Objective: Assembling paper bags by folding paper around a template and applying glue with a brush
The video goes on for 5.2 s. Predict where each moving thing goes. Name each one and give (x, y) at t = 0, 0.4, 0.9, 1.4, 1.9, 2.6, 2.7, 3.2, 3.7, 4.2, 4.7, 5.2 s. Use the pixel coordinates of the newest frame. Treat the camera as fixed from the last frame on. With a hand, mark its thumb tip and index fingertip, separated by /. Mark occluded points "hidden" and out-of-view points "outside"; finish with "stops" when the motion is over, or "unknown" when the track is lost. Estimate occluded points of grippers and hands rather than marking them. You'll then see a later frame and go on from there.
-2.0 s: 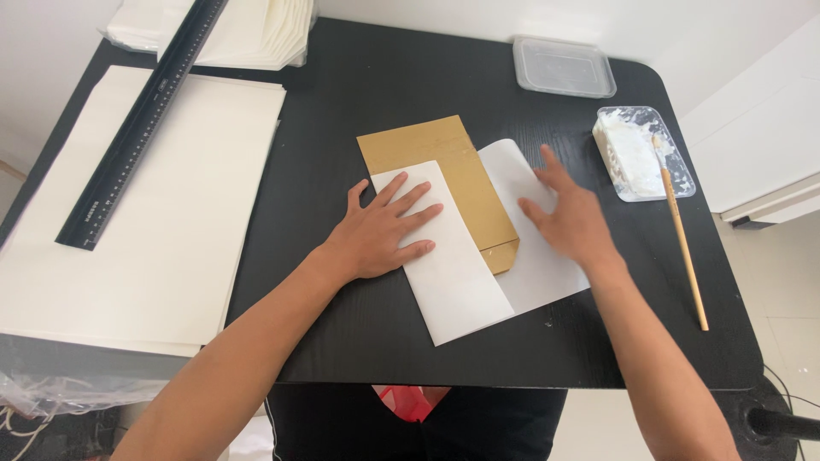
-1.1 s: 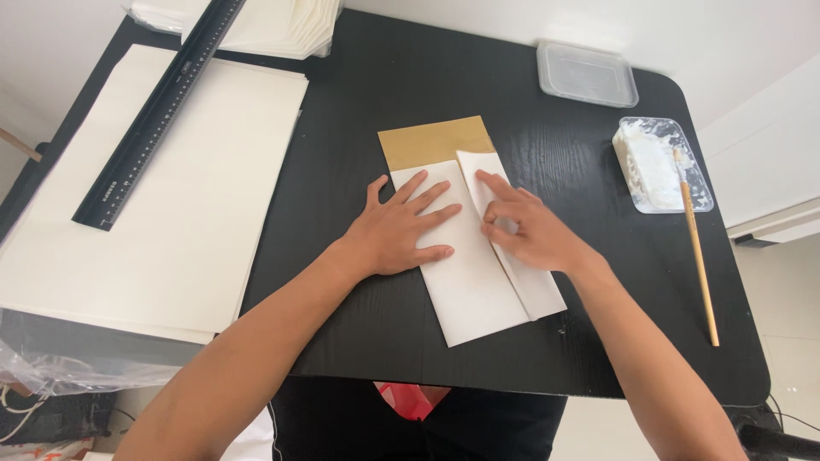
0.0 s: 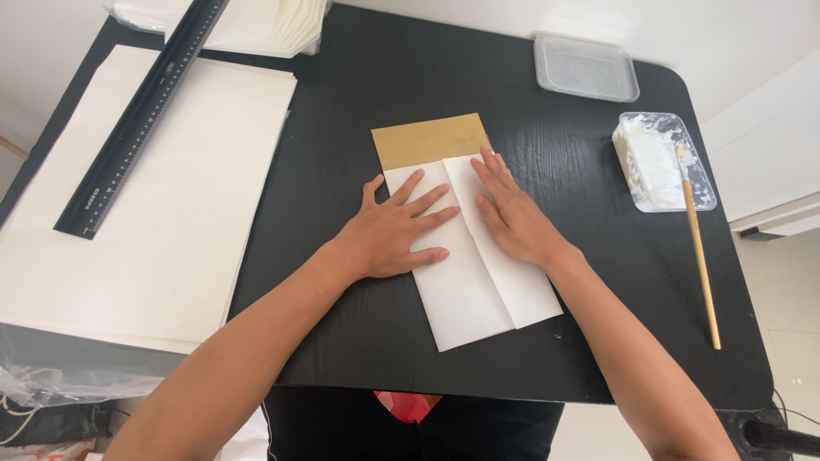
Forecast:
folded white paper sheet: (469, 248) (468, 247) (470, 248) (470, 248) (470, 246) (468, 247) (467, 246) (471, 249) (477, 241) (486, 244) (479, 243) (478, 244)
left hand: (449, 254)/(458, 210) (448, 252)/(458, 211) (448, 252)/(454, 203) (448, 253)/(459, 215) (451, 251)/(457, 208) (432, 248)/(436, 206) (434, 249)/(438, 207) (436, 250)/(441, 208) (455, 255)/(448, 210) (463, 260)/(454, 214) (456, 255)/(454, 210) (446, 244)/(452, 208)
right hand: (480, 201)/(471, 165) (468, 203)/(466, 169) (462, 204)/(459, 171) (487, 200)/(475, 162) (478, 207)/(475, 172) (478, 205)/(482, 169) (476, 205)/(481, 168) (498, 196)/(504, 162) (518, 215)/(525, 214) (504, 229)/(505, 232) (491, 235)/(497, 234) (522, 185)/(511, 152)

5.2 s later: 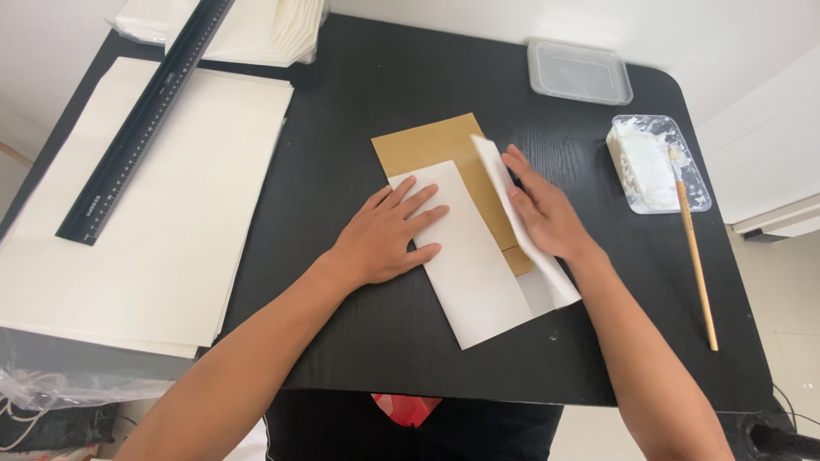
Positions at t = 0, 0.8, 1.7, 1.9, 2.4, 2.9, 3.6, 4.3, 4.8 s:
left hand: (439, 247)/(445, 210) (433, 243)/(444, 208) (436, 247)/(453, 217) (430, 246)/(445, 227) (409, 360)/(433, 325) (406, 267)/(425, 245) (448, 264)/(466, 240) (457, 271)/(480, 241) (454, 269)/(477, 241)
right hand: (514, 187)/(503, 155) (470, 218)/(465, 185) (463, 222)/(450, 189) (464, 222)/(450, 191) (463, 222)/(450, 189) (473, 215)/(459, 180) (477, 218)/(475, 183) (481, 235)/(496, 200) (522, 348)/(541, 295)

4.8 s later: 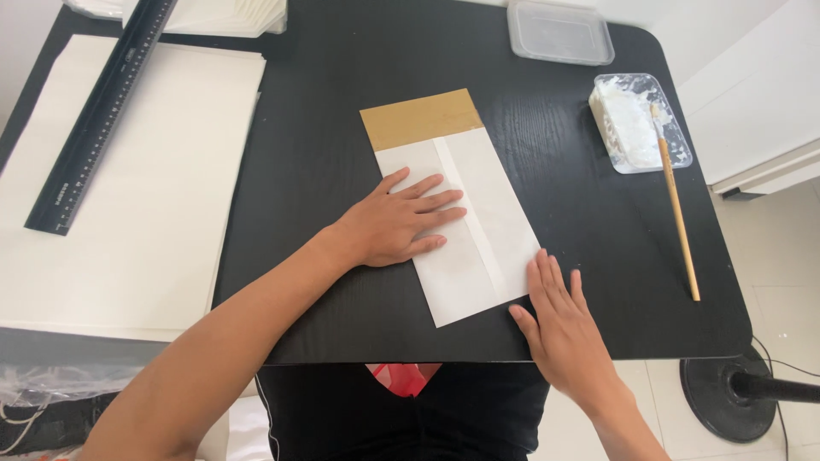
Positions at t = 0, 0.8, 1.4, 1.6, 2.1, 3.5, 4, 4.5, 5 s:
folded white paper sheet: (461, 222) (468, 237) (466, 244) (457, 252) (449, 252) (432, 248) stops
brown cardboard template: (420, 119) (407, 129) (407, 130) (378, 144) (363, 155) (337, 173) (337, 174) (334, 176) (333, 180)
long wooden glue brush: (675, 201) (675, 201) (683, 204) (684, 195) (675, 209) (730, 114) (736, 125) (745, 121) (719, 119)
left hand: (443, 241)/(464, 212) (437, 223)/(462, 200) (486, 192)/(483, 179) (472, 203)/(467, 180) (464, 212)/(457, 183) (463, 205)/(438, 176) stops
right hand: (514, 314)/(529, 261) (557, 319)/(568, 275) (635, 256)/(672, 238) (644, 240)/(676, 226) (685, 217)/(681, 215) (746, 108)/(738, 110) (746, 127)/(730, 125) (742, 129)/(724, 126) (767, 123)/(749, 124)

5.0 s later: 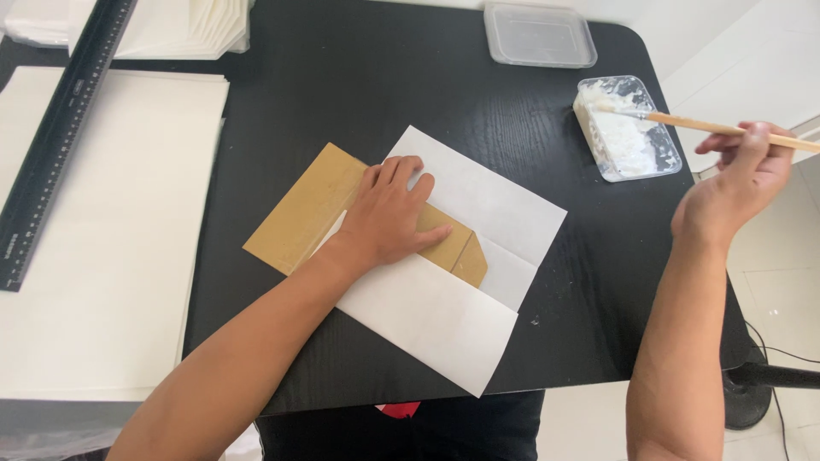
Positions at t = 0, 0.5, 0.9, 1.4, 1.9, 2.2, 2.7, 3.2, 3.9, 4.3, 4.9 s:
long wooden glue brush: (711, 127) (577, 150) (527, 164) (519, 169) (524, 170) (520, 171) (527, 171) (537, 171) (550, 174) (555, 174) (568, 172)
left hand: (446, 225)/(420, 195) (450, 228)/(437, 187) stops
right hand: (762, 130)/(742, 131) (559, 132)/(550, 136) (507, 151)/(500, 148) (491, 158)/(489, 153) (496, 160)/(493, 153) (493, 161)/(490, 154) (501, 162)/(498, 155) (508, 161)/(504, 157) (519, 165)/(513, 160) (526, 164)/(517, 161) (540, 164)/(529, 162)

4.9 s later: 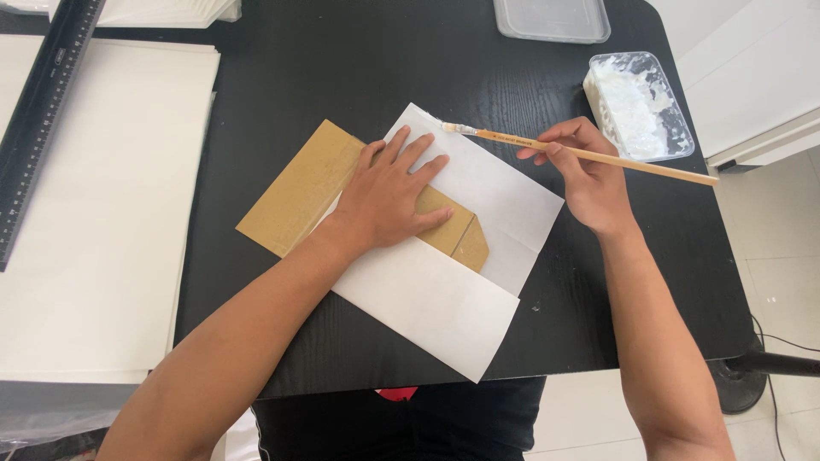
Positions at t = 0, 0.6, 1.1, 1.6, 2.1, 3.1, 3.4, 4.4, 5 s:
long wooden glue brush: (578, 152) (591, 153) (602, 152) (611, 157) (626, 156) (614, 163) (616, 164) (633, 171) (649, 173)
right hand: (548, 144)/(537, 141) (559, 146)/(547, 144) (568, 147)/(555, 145) (573, 152)/(561, 147) (590, 148)/(581, 148) (572, 160)/(574, 157) (574, 161)/(574, 158) (589, 168)/(588, 167) (607, 169)/(599, 169)

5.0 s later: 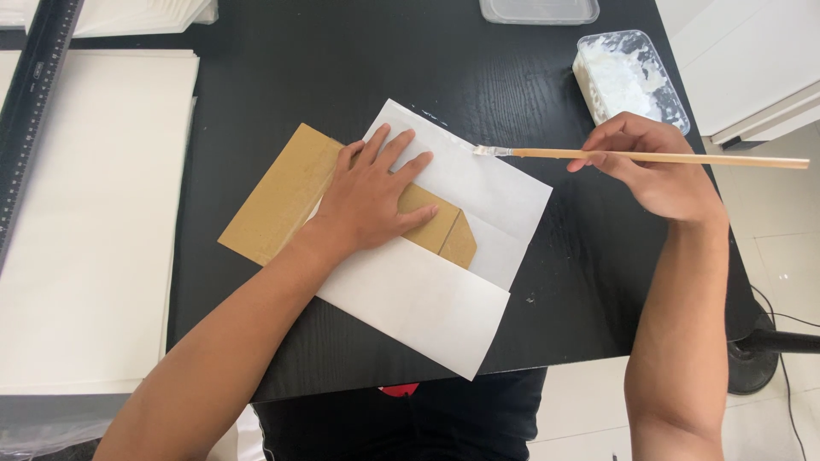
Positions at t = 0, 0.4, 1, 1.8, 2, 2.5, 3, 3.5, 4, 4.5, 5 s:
long wooden glue brush: (639, 156) (652, 159) (665, 168) (685, 178) (691, 184) (707, 193) (721, 198) (694, 134) (602, 100) (539, 103) (527, 106)
right hand: (597, 155)/(588, 155) (602, 161)/(594, 158) (617, 170)/(605, 165) (635, 185)/(619, 177) (642, 191)/(626, 182) (660, 200)/(644, 196) (678, 204)/(667, 202) (674, 133)/(680, 125) (543, 87)/(550, 96) (490, 100)/(490, 92) (477, 104)/(475, 98)

